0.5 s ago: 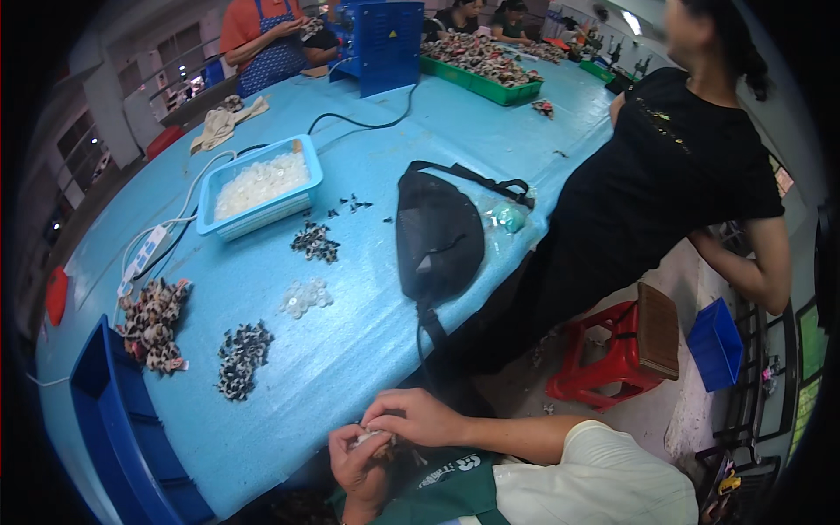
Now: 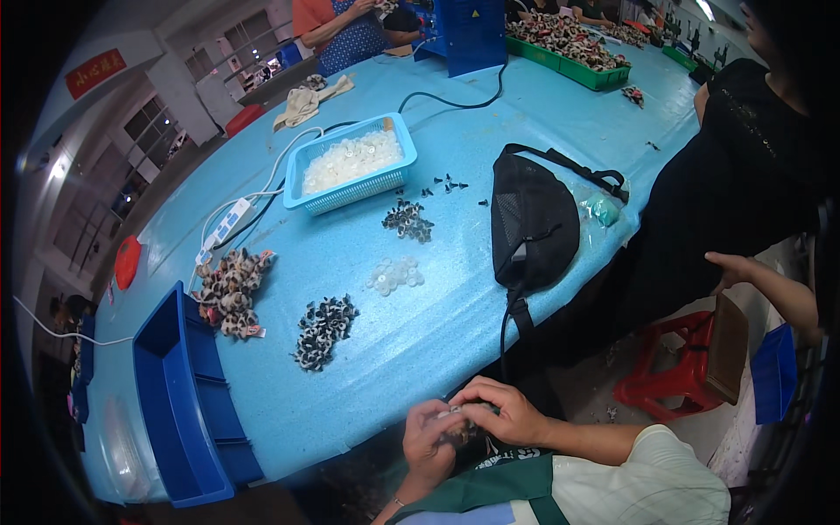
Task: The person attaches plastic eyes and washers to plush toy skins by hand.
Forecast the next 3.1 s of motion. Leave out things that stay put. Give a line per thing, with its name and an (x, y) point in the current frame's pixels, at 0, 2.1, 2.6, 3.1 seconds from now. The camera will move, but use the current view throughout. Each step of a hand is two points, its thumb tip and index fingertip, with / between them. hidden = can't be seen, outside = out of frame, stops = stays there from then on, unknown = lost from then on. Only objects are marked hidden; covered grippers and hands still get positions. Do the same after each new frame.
leopard-print plush toy skin: (459, 425) (457, 421) (461, 429) (434, 428)
left hand: (457, 426)/(464, 412) (442, 417)/(440, 401) (455, 424)/(439, 402) (453, 439)/(442, 429)
right hand: (464, 412)/(455, 400) (474, 394)/(479, 395) (465, 411)/(462, 412) (438, 401)/(438, 399)

